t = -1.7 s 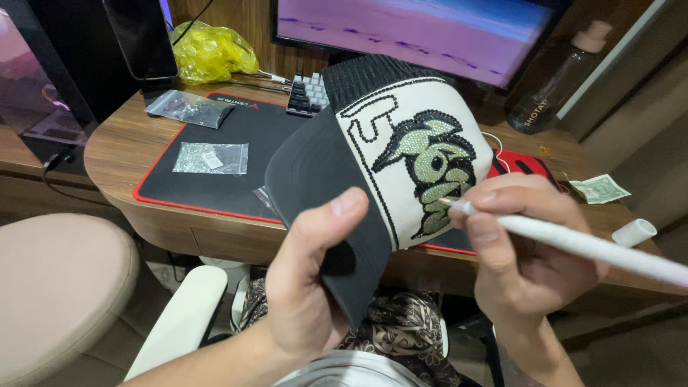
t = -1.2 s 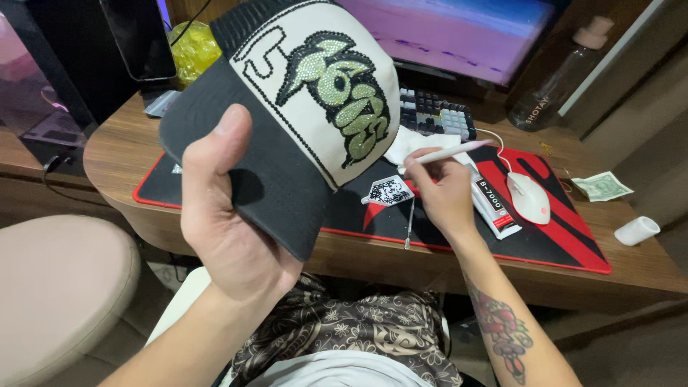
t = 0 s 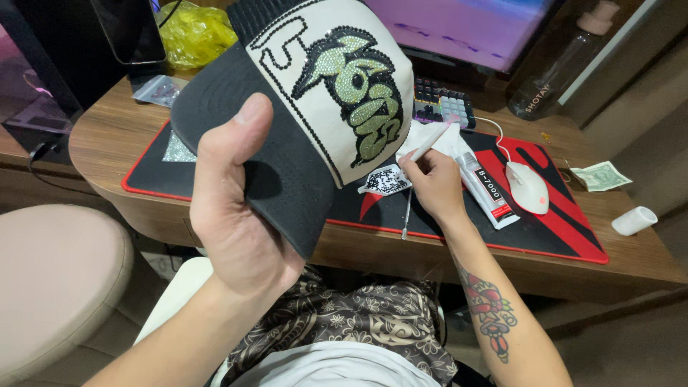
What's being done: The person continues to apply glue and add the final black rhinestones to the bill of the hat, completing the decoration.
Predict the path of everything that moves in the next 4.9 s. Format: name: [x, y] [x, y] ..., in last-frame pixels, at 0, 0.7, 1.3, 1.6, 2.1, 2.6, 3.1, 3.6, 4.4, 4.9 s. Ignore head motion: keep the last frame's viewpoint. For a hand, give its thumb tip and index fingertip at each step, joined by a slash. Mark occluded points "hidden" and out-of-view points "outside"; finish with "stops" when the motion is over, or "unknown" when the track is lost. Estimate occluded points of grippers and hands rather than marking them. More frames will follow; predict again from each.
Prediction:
black and white rhinestone trucker cap: [306, 113] [312, 113] [316, 117] [316, 118] [313, 115] [357, 143] [370, 155] stops
white rhinestone picker pen with pink end: [425, 146] [430, 147] [413, 151] [413, 152] [440, 142] [576, 217] [556, 262] [549, 260] [544, 257] [543, 254]
left hand: [251, 107]/[294, 47] [263, 108]/[301, 53] [270, 110]/[311, 55] [272, 110]/[312, 56] [267, 113]/[308, 56] [318, 147]/[365, 96] [341, 186]/[405, 133] [342, 187]/[403, 131] [345, 186]/[428, 146] [346, 186]/[415, 140]
right hand: [403, 160]/[401, 162] [405, 160]/[403, 162] [391, 171]/[389, 172] [390, 171]/[389, 171] [406, 160]/[404, 161] [474, 193]/[477, 182] [450, 211]/[455, 196] [445, 209]/[449, 197] [441, 208]/[443, 196] [439, 206]/[441, 197]

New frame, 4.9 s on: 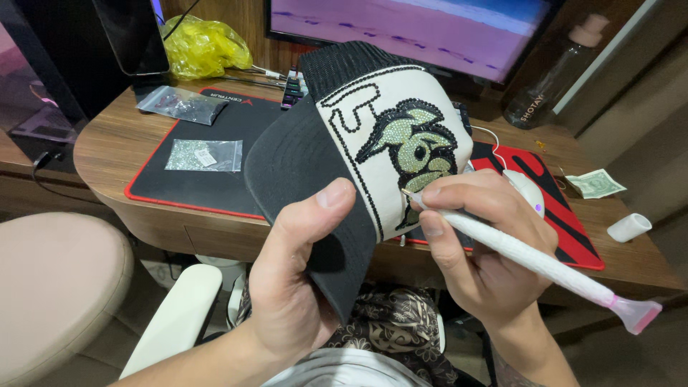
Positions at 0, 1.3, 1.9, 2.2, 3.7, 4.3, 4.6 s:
black and white rhinestone trucker cap: [361, 159] [360, 159] [358, 159] [357, 159] [374, 193] [390, 170] [390, 166]
white rhinestone picker pen with pink end: [529, 255] [515, 258] [492, 272] [481, 273] [471, 307] [458, 294] [459, 291]
left hand: [341, 189]/[406, 146] [340, 184]/[399, 141] [337, 178]/[386, 132] [336, 178]/[395, 139] [292, 115]/[403, 128] [370, 194]/[361, 205] [379, 199]/[363, 214]
right hand: [431, 210]/[432, 201] [425, 208]/[430, 203] [418, 211]/[416, 206] [419, 217]/[408, 209] [411, 251]/[404, 243] [419, 264]/[433, 232] [417, 255]/[432, 237]

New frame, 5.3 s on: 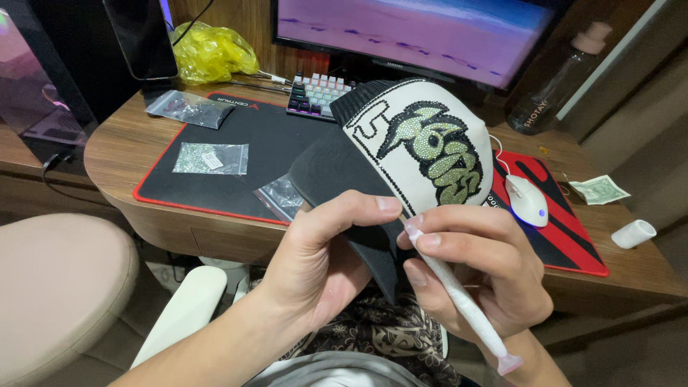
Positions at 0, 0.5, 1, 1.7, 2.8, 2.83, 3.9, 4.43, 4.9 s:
black and white rhinestone trucker cap: [396, 170] [401, 172] [403, 174] [399, 173] [352, 136] [354, 136] [369, 146] [374, 149] [377, 148]
white rhinestone picker pen with pink end: [460, 293] [469, 294] [474, 295] [486, 281] [495, 255] [495, 255] [505, 257] [513, 258] [516, 257]
left hand: [388, 205]/[384, 221] [393, 208]/[388, 223] [396, 208]/[388, 225] [401, 201]/[395, 227] [428, 232]/[425, 218] [430, 233]/[426, 211] [431, 230]/[432, 203] [432, 233]/[434, 217] [434, 231]/[423, 239]
right hand: [413, 256]/[431, 240] [423, 249]/[435, 241] [422, 246]/[433, 244] [439, 259]/[451, 237] [484, 257]/[468, 241] [486, 257]/[470, 242] [488, 255]/[468, 238] [488, 257]/[473, 237] [490, 253]/[475, 233]

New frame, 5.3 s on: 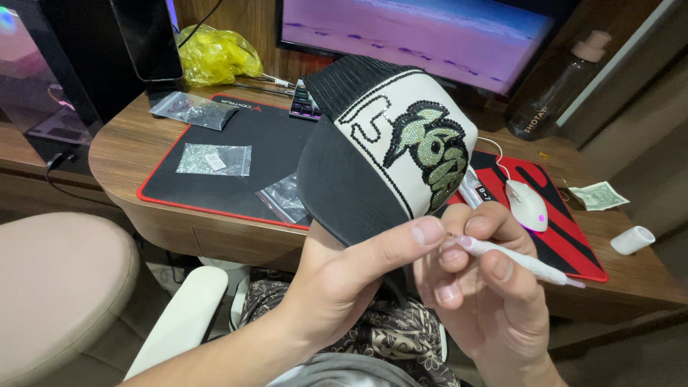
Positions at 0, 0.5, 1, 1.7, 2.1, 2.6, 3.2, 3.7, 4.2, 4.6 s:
black and white rhinestone trucker cap: [382, 151] [316, 111] [289, 108] [295, 124] stops
white rhinestone picker pen with pink end: [514, 259] [582, 170] [577, 145] [426, 176] [379, 163] hidden hidden hidden hidden hidden
thin dark metal needle: hidden [468, 226] [468, 226] hidden hidden hidden hidden [535, 302] [554, 292] [546, 291]
left hand: [434, 233]/[433, 251] [279, 92]/[294, 72] [208, 96]/[227, 101] [363, 142]/[355, 129] [377, 173]/[392, 158] [426, 198]/[430, 219] [481, 275]/[495, 257] [486, 294]/[500, 267] [483, 298]/[497, 276] [480, 301]/[492, 279]
right hand: [490, 258]/[473, 238] [532, 150]/[534, 129] [524, 140]/[524, 139] [448, 200]/[438, 136] [434, 199]/[430, 150] [460, 194]/[459, 191] [530, 302]/[499, 293] [520, 314]/[490, 301] [524, 316]/[491, 305] [516, 314]/[484, 303]

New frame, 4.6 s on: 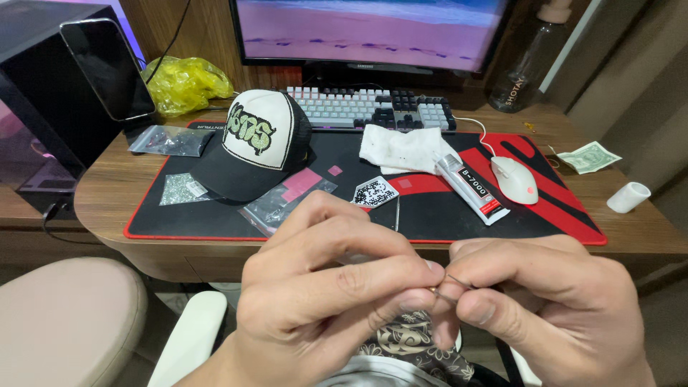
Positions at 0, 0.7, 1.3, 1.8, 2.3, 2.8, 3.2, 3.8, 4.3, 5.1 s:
white rhinestone picker pen with pink end: hidden [323, 258] [323, 252] [328, 256] [331, 258] [321, 260] [315, 254] [346, 250] [309, 189] [350, 237]
thin dark metal needle: [460, 283] [448, 274] [444, 279] [439, 283] [445, 280] [443, 275] [442, 268] [441, 258] hidden hidden
left hand: [421, 297]/[430, 273] [408, 278]/[415, 253] [408, 271]/[411, 241] [409, 275]/[414, 250] [409, 282]/[419, 254] [412, 294]/[418, 265] [409, 273]/[407, 246] [406, 255]/[411, 233] [343, 188]/[332, 184] [381, 253]/[406, 239]
right hand: [464, 303]/[437, 295] [443, 291]/[434, 282] [448, 289]/[439, 280] [448, 297]/[433, 283] [450, 300]/[430, 285] [448, 298]/[433, 293] [435, 279]/[431, 266] [437, 270]/[423, 256] [441, 174]/[441, 183] [423, 238]/[446, 227]

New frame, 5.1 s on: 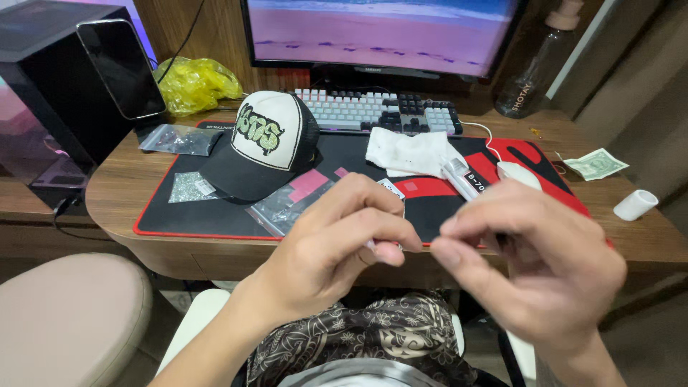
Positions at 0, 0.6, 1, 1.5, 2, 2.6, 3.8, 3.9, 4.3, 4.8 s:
white rhinestone picker pen with pink end: [360, 236] [376, 250] [382, 247] [348, 240] [328, 239] [334, 247] [326, 214] [334, 216] [385, 150] [462, 118]
thin dark metal needle: hidden [458, 288] [467, 270] [478, 250] [487, 255] [453, 268] [445, 202] stops
left hand: [391, 253]/[415, 240] [404, 247]/[420, 242] [416, 248]/[432, 228] [408, 250]/[408, 225] [398, 253]/[391, 221] [404, 256]/[398, 231] [313, 160]/[310, 204] [304, 160]/[296, 201] [312, 136]/[324, 131] [342, 186]/[338, 175]
right hand: [432, 239]/[455, 229] [404, 265]/[418, 253] [411, 257]/[423, 251] [434, 239]/[441, 240] [461, 232]/[463, 241] [437, 233]/[435, 239] [362, 231]/[350, 205] [346, 242]/[333, 211] [398, 177]/[389, 154] [475, 123]/[472, 104]

